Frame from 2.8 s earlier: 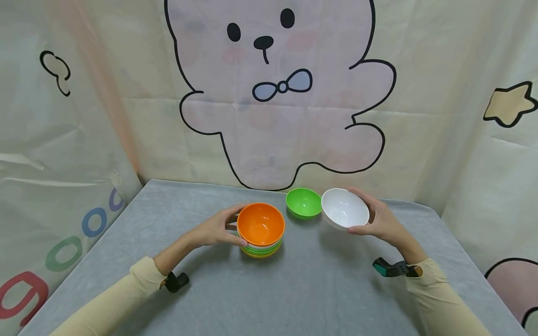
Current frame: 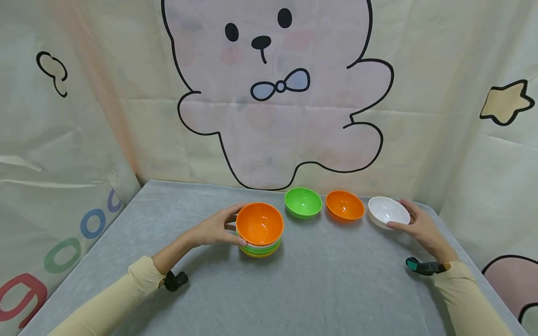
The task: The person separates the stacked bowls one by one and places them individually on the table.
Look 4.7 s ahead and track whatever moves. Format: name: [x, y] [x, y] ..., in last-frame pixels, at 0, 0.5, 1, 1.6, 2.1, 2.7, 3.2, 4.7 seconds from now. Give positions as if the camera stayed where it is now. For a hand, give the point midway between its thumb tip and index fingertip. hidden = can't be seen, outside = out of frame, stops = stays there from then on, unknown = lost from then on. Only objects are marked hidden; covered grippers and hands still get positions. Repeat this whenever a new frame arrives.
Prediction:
right hand: [400, 211] [405, 203] [374, 204] [349, 213] [334, 216] [313, 218] [296, 222] [267, 224]

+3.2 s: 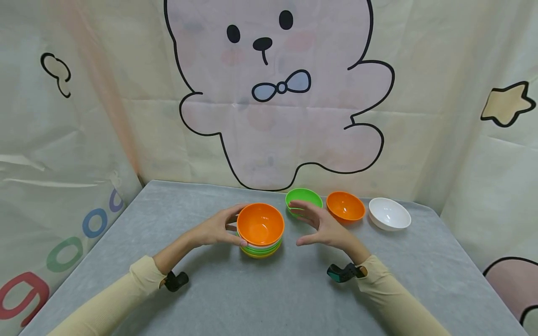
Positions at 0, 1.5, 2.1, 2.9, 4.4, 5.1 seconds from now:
orange bowl: [261, 225] [260, 225] [261, 223] [271, 214] [318, 213] [330, 217]
right hand: [297, 222] [267, 224] [268, 224] [279, 215] [325, 213] [338, 219]

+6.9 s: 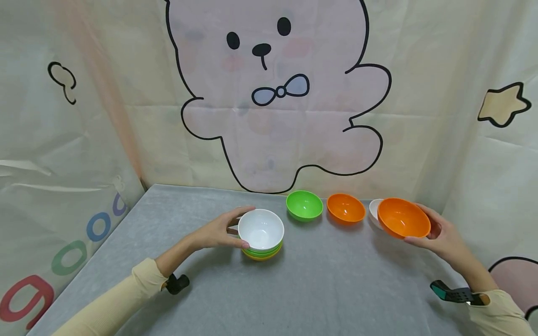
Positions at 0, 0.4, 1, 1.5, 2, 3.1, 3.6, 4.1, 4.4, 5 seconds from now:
orange bowl: [403, 219] [418, 220] [443, 217] [440, 220] [434, 222] stops
right hand: [414, 222] [431, 222] [453, 219] [453, 224] [446, 226] [458, 227] [472, 222] [461, 216] [446, 213] [414, 212]

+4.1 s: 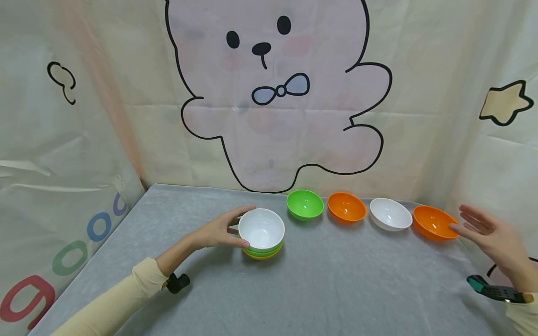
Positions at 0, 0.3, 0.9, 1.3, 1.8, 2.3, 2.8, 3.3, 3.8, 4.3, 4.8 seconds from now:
right hand: [462, 215] [448, 212] [415, 211] [385, 206] [358, 203] [338, 203] [309, 208] [292, 218] [281, 224] [273, 228] [268, 229]

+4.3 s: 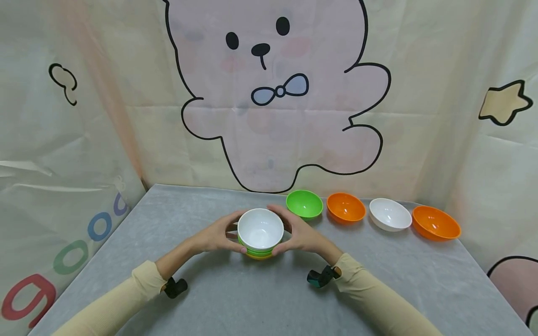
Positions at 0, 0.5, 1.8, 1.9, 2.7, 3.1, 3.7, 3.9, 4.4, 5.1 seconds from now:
white bowl: [261, 229] [261, 229] [262, 225] [263, 223] [283, 214] [296, 214] [314, 217] [321, 220] [340, 222] [369, 229]
right hand: [272, 227] [267, 228] [269, 224] [269, 222] [288, 213] [302, 214] [321, 217] [328, 220] [347, 223] [375, 229]

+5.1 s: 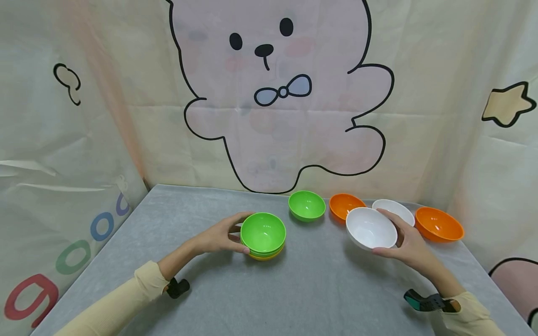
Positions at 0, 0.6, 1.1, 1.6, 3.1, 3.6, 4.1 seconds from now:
white bowl: [372, 230] [394, 237] [412, 243] [435, 252] [463, 268] stops
right hand: [378, 230] [403, 236] [422, 242] [444, 252] [478, 264] [484, 255] unknown

